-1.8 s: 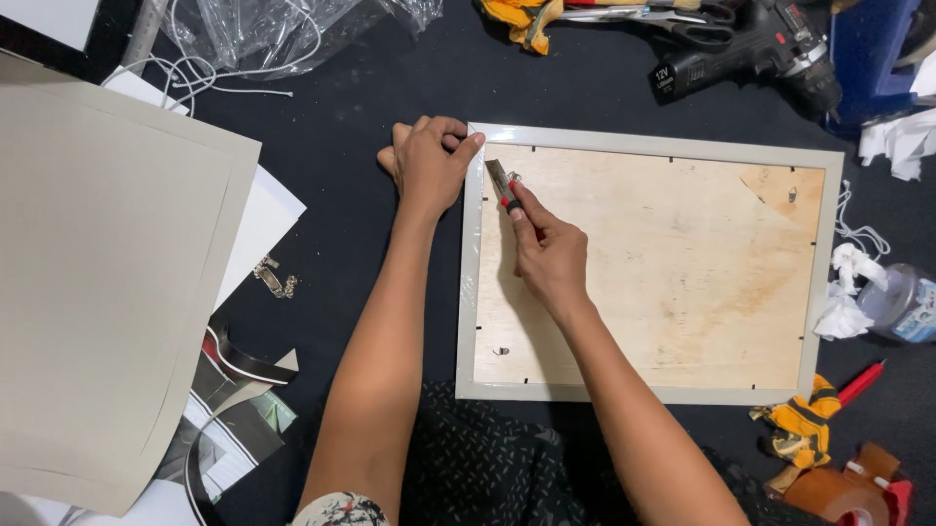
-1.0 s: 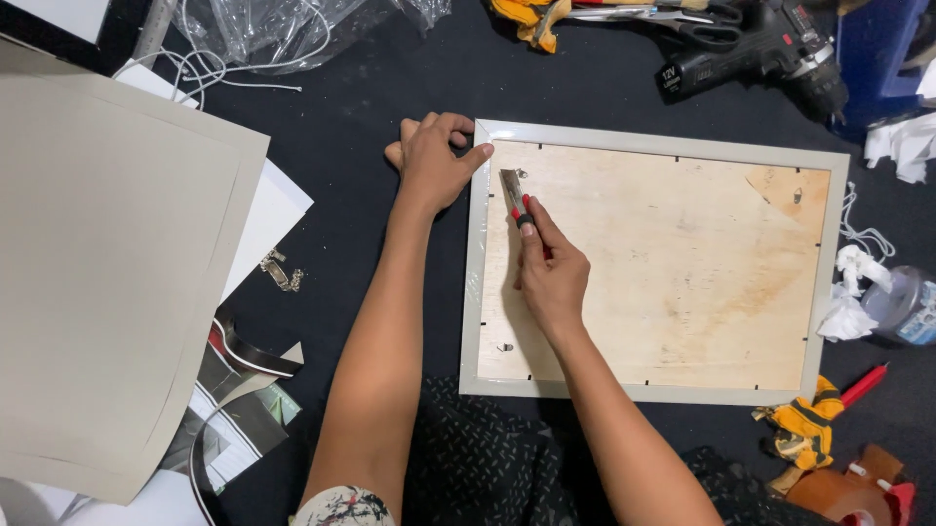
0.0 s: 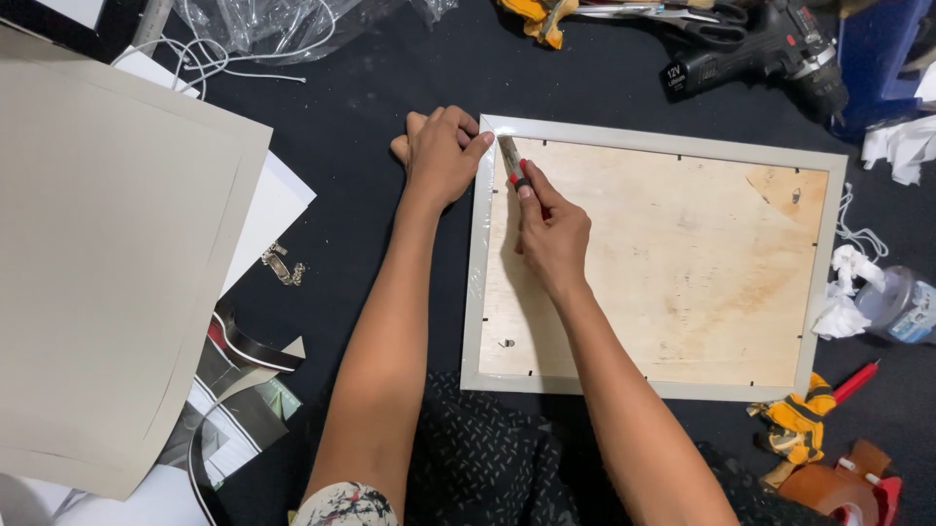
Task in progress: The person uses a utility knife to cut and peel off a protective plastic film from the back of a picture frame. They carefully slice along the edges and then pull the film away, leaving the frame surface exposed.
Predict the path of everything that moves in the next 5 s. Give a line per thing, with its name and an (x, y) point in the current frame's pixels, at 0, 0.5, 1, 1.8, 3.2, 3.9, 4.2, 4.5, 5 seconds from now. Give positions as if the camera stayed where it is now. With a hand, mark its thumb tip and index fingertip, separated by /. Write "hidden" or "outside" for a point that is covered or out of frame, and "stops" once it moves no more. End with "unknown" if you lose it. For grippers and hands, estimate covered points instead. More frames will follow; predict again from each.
red utility knife: (519, 180) (522, 196) (532, 211) (523, 221) (522, 243) (526, 243) (524, 245) (521, 243) (516, 235)
left hand: (488, 136)/(477, 135) (489, 136)/(476, 136) (498, 146)/(474, 149) (497, 151)/(476, 156) (472, 236)/(467, 227) (479, 243)/(469, 205) (471, 234)/(468, 221) (480, 214)/(473, 222) (481, 214)/(473, 218)
right hand: (527, 192)/(527, 166) (531, 209)/(528, 183) (541, 223)/(541, 195) (530, 231)/(525, 206) (527, 255)/(528, 226) (530, 257)/(533, 231) (530, 256)/(534, 230) (525, 255)/(533, 228) (522, 248)/(526, 222)

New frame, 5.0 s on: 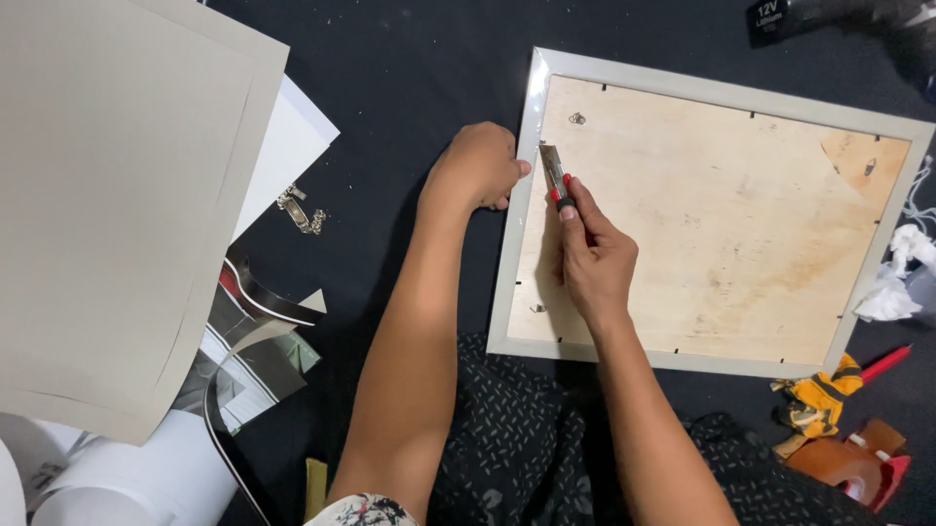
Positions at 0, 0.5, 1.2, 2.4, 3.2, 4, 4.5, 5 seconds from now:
grey picture frame with plywood backing: (706, 219) (718, 229) (720, 232) (716, 232) (714, 232) (723, 238) (717, 240) (712, 238)
red utility knife: (562, 196) (566, 215) (568, 215) (578, 215) (573, 216) (599, 235) (555, 276) (544, 263)
left hand: (522, 169)/(510, 172) (515, 185)/(509, 184) (506, 202)/(501, 182) (508, 214)/(501, 183) (515, 188)/(504, 182) (526, 190)/(509, 183) (511, 206)/(496, 208) (513, 218)/(501, 215)
right hand: (568, 211)/(574, 181) (575, 228)/(573, 201) (575, 227)/(571, 199) (584, 223)/(578, 193) (579, 232)/(575, 202) (604, 253)/(602, 223) (563, 293)/(564, 260) (551, 280)/(553, 251)

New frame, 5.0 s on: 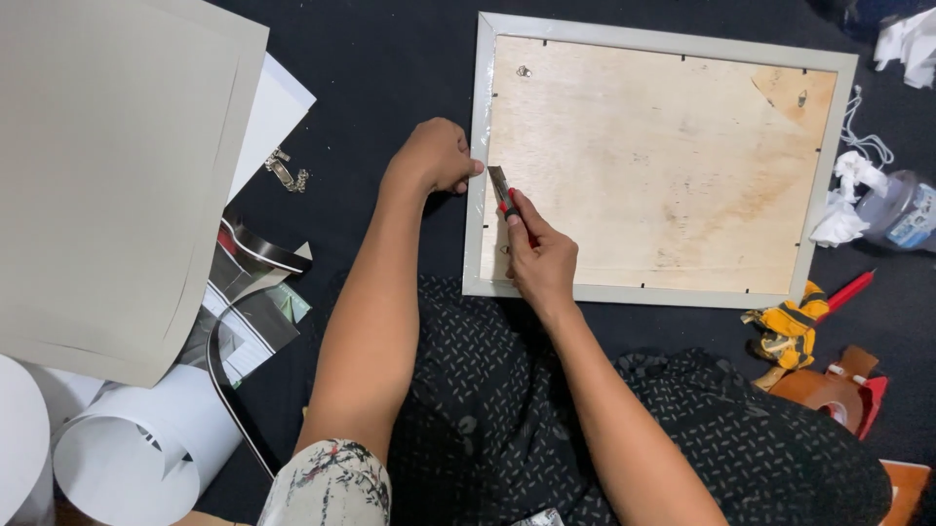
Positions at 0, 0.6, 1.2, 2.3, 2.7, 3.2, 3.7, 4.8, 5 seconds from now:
red utility knife: (509, 206) (511, 242) (513, 242) (516, 249) (520, 252) (518, 283) (511, 284) (619, 289) (734, 300)
left hand: (478, 169)/(469, 169) (480, 171)/(469, 167) (467, 194)/(456, 196) (468, 219)/(462, 223) (471, 219)/(462, 224) (474, 244)/(463, 228) (475, 242)/(464, 225) (483, 258)/(462, 256) (479, 262)/(466, 250)
right hand: (516, 221)/(517, 195) (521, 260)/(517, 233) (526, 255)/(520, 230) (521, 264)/(514, 236) (529, 265)/(518, 238) (525, 293)/(520, 267) (516, 296)/(516, 267) (622, 309)/(631, 260) (734, 309)/(725, 284)

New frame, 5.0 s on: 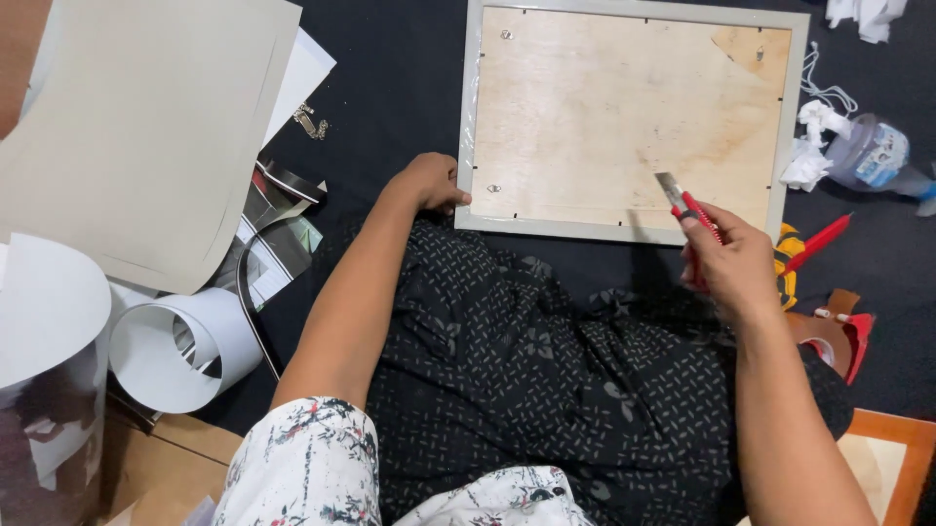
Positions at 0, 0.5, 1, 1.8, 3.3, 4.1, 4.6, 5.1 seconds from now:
grey picture frame with plywood backing: (630, 120) (634, 127) (629, 122) (624, 126) (577, 94) (577, 100) (581, 107) (589, 124)
red utility knife: (687, 212) (696, 186) (726, 170) (786, 202) (788, 162) (753, 187) (755, 193) (763, 223)
left hand: (469, 203)/(458, 193) (479, 177)/(454, 194) (472, 132)/(448, 152) (476, 153)/(451, 169) (460, 177)/(397, 115) (423, 119)/(401, 131) (422, 119)/(403, 135) (441, 124)/(439, 160)
right hand: (686, 217)/(681, 202) (693, 193)/(699, 182) (715, 179)/(720, 178) (773, 212)/(776, 220) (761, 172)/(762, 167) (736, 199)/(740, 204) (741, 207)/(767, 202) (659, 206)/(657, 241)

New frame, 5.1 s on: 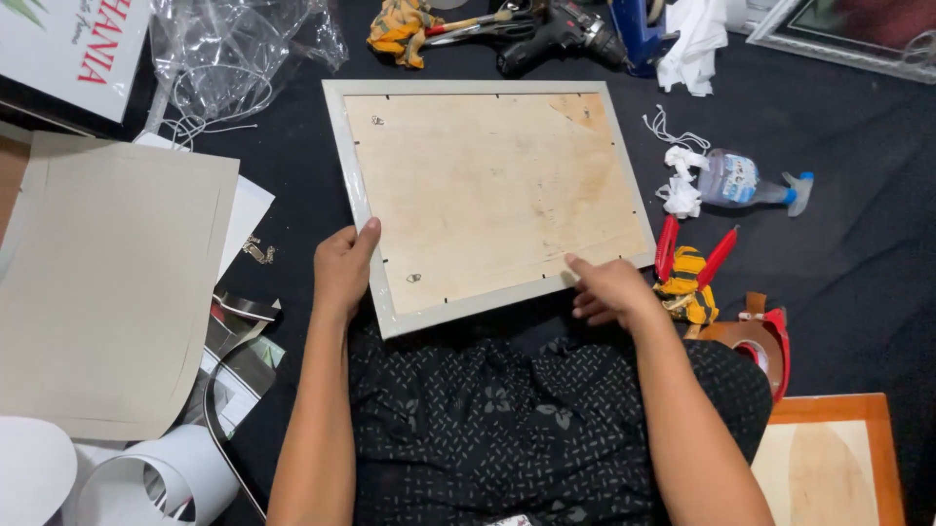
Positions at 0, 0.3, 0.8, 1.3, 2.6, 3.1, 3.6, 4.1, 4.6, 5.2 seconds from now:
grey picture frame with plywood backing: (494, 202) (493, 262) (527, 371) (614, 331) (671, 194) (707, 139) (692, 179) (668, 186) (744, 134) (853, 78)
left hand: (370, 226)/(375, 255) (424, 334)/(418, 378) outside (553, 436)/(565, 445) (814, 120)/(758, 152) (606, 261)/(581, 239) (518, 313)/(498, 282) (527, 319)/(507, 274) (764, 428)/(845, 186) (834, 407)/outside
right hand: (570, 255)/(582, 284) (563, 334)/(559, 313) (653, 385)/(608, 365) (815, 336)/(796, 319) (609, 273)/(635, 245) (607, 269)/(628, 264) (787, 256)/outside (821, 282)/outside (751, 272)/(838, 197) (691, 309)/(809, 208)

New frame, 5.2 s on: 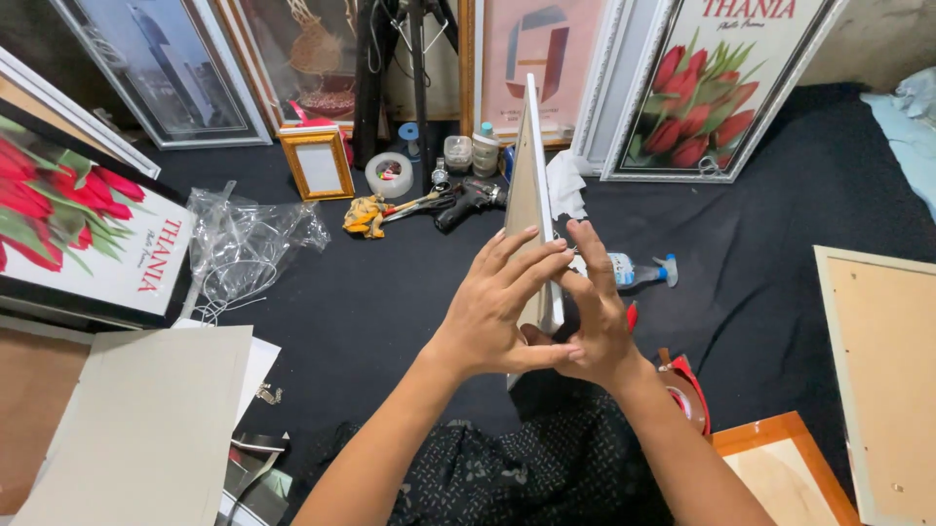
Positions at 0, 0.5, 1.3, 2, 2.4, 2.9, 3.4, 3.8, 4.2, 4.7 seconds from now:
grey picture frame with plywood backing: (531, 219) (536, 217) (556, 252) (547, 242) (441, 294) (434, 313) (437, 319) stops
left hand: (584, 354)/(573, 253) (580, 323)/(575, 257) (530, 382)/(507, 347) (396, 320)/(416, 341) (318, 337)/(326, 354) (326, 345)/(323, 363) (330, 349)/(327, 368) (340, 320)/(325, 334) (341, 308)/(331, 324) (343, 307)/(331, 322)
right hand: (517, 326)/(545, 268) (523, 323)/(546, 271) (595, 273)/(599, 228) (677, 227)/(666, 208) (546, 292)/(548, 273) (544, 304)/(544, 303) (548, 307)/(552, 306) (543, 281)/(548, 292) (545, 276)/(547, 283) (541, 259)/(544, 271)

